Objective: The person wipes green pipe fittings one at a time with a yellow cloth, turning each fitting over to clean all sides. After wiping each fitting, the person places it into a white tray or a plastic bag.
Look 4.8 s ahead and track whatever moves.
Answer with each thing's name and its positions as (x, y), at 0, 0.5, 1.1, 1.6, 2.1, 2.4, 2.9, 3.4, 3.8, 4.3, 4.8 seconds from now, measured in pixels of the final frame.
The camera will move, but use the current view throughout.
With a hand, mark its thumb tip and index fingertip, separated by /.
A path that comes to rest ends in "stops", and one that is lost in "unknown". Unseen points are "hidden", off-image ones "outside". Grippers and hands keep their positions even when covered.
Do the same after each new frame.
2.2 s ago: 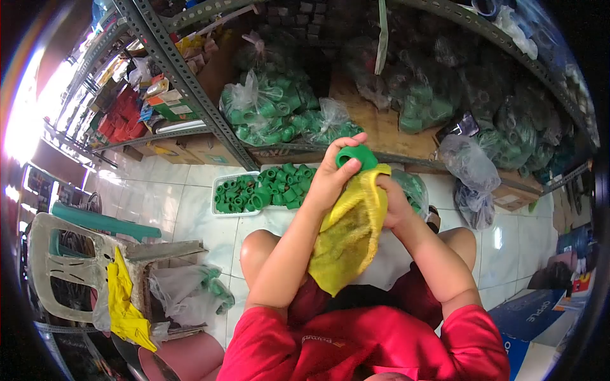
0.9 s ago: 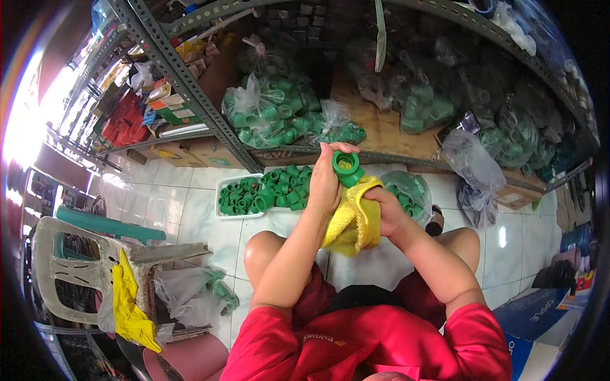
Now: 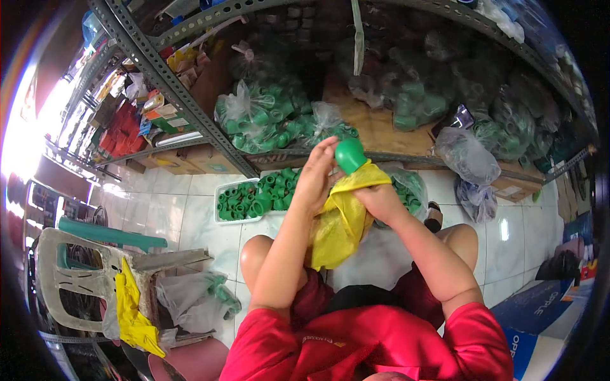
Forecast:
yellow cloth: (343, 217) (352, 208) (364, 198) (361, 203) (352, 196) (344, 227) (363, 198) (356, 198) (349, 207) (362, 189) (356, 203)
green elbow pipe fitting: (350, 155) (352, 153) (346, 171) (320, 151) (336, 164) (343, 167) (349, 156) (344, 162) (349, 159) (347, 160) (343, 167)
left hand: (325, 147)/(337, 142) (340, 160)/(344, 139) (347, 171)/(348, 160) (303, 145)/(316, 136) (327, 155)/(335, 145) (332, 164)/(338, 143) (326, 150)/(342, 141) (335, 158)/(340, 146) (329, 160)/(341, 138) (346, 164)/(343, 139) (331, 158)/(340, 154)
right hand: (352, 184)/(345, 177) (364, 176)/(348, 172) (355, 189)/(351, 183) (357, 188)/(352, 174) (344, 203)/(342, 183) (355, 192)/(342, 179) (362, 182)/(346, 174) (347, 196)/(346, 183) (359, 183)/(352, 168) (356, 181)/(352, 172) (346, 196)/(347, 178)

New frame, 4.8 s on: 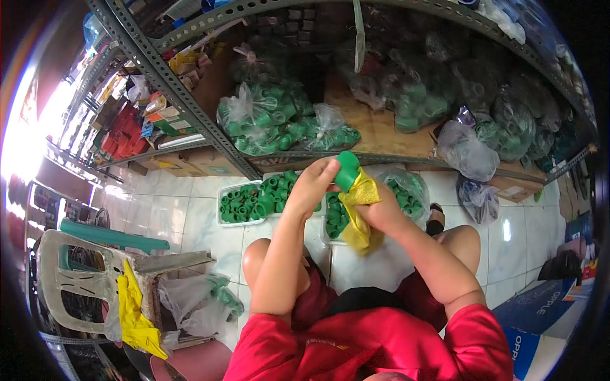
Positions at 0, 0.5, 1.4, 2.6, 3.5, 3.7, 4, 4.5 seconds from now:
yellow cloth: (359, 205) (354, 202) (366, 212) (377, 178) (426, 200) (419, 205) (409, 199) (317, 174)
green elbow pipe fitting: (346, 170) (323, 146) (366, 175) (346, 159) (346, 190) (352, 194) hidden hidden
left hand: (335, 160)/(343, 157) (321, 155)/(314, 130) (359, 189)/(366, 158) (333, 162)/(338, 138) (347, 194)/(336, 178) (351, 182)/(344, 169) (372, 211)/(376, 200) (279, 158)/(299, 142)
right hand: (349, 198)/(350, 180) (371, 175)/(365, 162) (378, 165)/(364, 161) (387, 167)/(378, 154) (433, 177)/(423, 168) (429, 187)/(420, 175) (426, 176)/(414, 165) (403, 165)/(400, 163)

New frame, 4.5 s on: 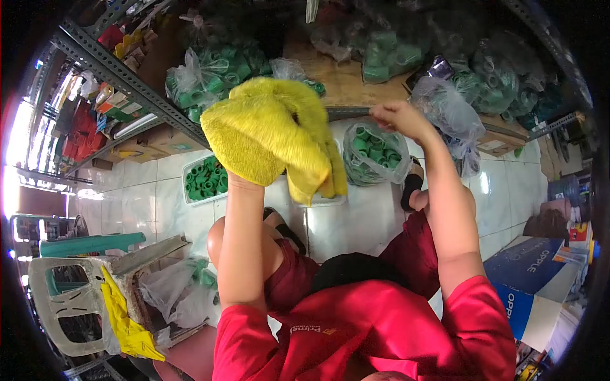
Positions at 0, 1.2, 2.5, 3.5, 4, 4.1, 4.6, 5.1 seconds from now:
yellow cloth: (274, 133) (226, 128) (292, 145) (321, 124) (338, 126) (332, 113) (335, 125) (338, 131)
green elbow pipe fitting: hidden hidden (294, 106) (258, 83) (314, 97) (314, 100) (344, 110) (348, 114)
left hand: (227, 121)/(249, 100) (215, 109)/(225, 100) (250, 103)/(274, 95) (235, 105)/(267, 94) (304, 123)/(302, 106) (313, 126)/(309, 109) (333, 141)/(339, 122) (340, 146)/(345, 128)
right hand: (376, 115)/(372, 114) (379, 128)/(380, 129) (324, 139)/(309, 143) (378, 104)/(360, 92) (364, 109)/(335, 97) (343, 135)/(333, 101) (356, 90)/(345, 93) (361, 94)/(349, 94)

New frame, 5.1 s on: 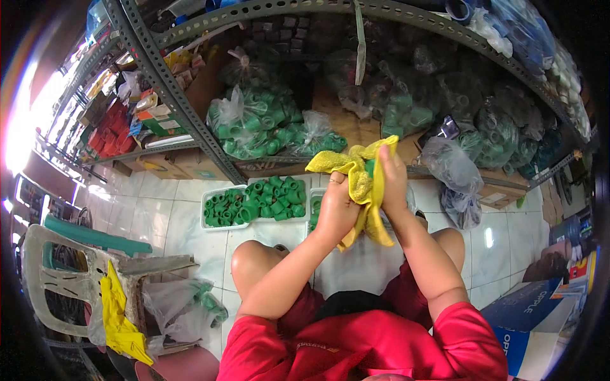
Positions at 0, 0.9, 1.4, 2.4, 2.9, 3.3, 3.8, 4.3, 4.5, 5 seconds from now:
yellow cloth: (360, 181) (354, 174) (352, 173) (351, 171) (347, 173) (350, 168) (346, 168) (351, 166) (348, 162) (342, 168)
green elbow pipe fitting: (369, 168) (362, 162) (356, 163) (362, 169) (361, 168) (360, 167) (359, 165) (354, 160) (347, 159) (354, 159)
left hand: (360, 193)/(366, 179) (343, 181)/(351, 166) (335, 183)/(342, 167) (340, 187)/(352, 170) (342, 184)/(349, 168) (343, 187)/(353, 169) (348, 184)/(351, 165) (347, 180)/(347, 166) (341, 175)/(341, 164) (341, 182)/(347, 168)
right hand: (381, 152)/(371, 151) (386, 154)/(369, 154) (392, 191)/(375, 174) (370, 178)/(364, 168) (364, 164)/(360, 157) (370, 159)/(363, 155) (375, 157)/(368, 149) (367, 178)/(362, 155) (370, 175)/(362, 161) (366, 174)/(359, 156)

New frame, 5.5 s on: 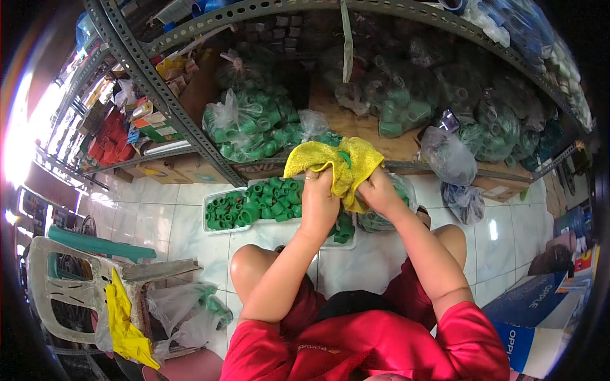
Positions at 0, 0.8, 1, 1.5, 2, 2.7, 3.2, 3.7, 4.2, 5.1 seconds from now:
yellow cloth: (338, 168) (346, 180) (348, 155) (347, 188) (347, 173) (346, 195) (335, 179) (358, 170) (359, 168) (372, 164)
green elbow pipe fitting: (345, 158) (353, 163) (351, 165) (369, 186) (365, 181) (361, 175) (350, 156) (339, 163) (361, 179) (327, 162)
left hand: (338, 182)/(339, 165) (334, 178)/(335, 161) (333, 179)/(331, 161) (352, 190)/(358, 173) (334, 179)/(332, 165) (338, 176)/(339, 163) (301, 183)/(295, 176) (336, 172)/(335, 162) (358, 193)/(354, 172) (301, 156)/(327, 152)
right hand: (355, 173)/(351, 152) (380, 148)/(365, 149) (379, 152)/(364, 145) (370, 159)/(353, 162) (346, 194)/(340, 172) (370, 156)/(351, 158) (374, 153)/(358, 147) (344, 191)/(343, 172) (374, 153)/(358, 154) (393, 148)/(377, 139)

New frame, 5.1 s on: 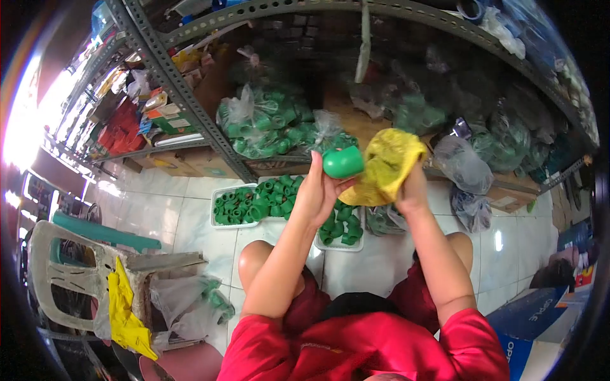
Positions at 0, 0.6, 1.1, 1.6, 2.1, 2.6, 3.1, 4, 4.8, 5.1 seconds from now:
yellow cloth: (386, 167) (374, 178) (372, 200) (358, 217) (381, 195) (354, 234) (370, 203) (362, 216) (378, 182) (385, 189)
green elbow pipe fitting: (342, 163) (342, 181) (351, 181) (359, 180) (349, 192) (354, 189) (353, 186) (361, 181) (331, 163) (347, 191)
left hand: (317, 155)/(342, 153) (324, 156)/(348, 173) (336, 164)/(339, 182) (352, 174)/(355, 163) (341, 173)/(338, 182) (347, 181)/(352, 169) (352, 174)/(351, 154) (351, 185)/(352, 167) (322, 156)/(330, 152) (340, 168)/(350, 172)
right hand: (408, 152)/(392, 143) (358, 193)/(359, 168) (361, 189)/(364, 174) (352, 186)/(350, 181) (352, 190)/(357, 185) (352, 190)/(352, 188) (352, 189)/(355, 183) (364, 178)/(354, 178) (371, 172)/(372, 163) (363, 188)/(366, 175)

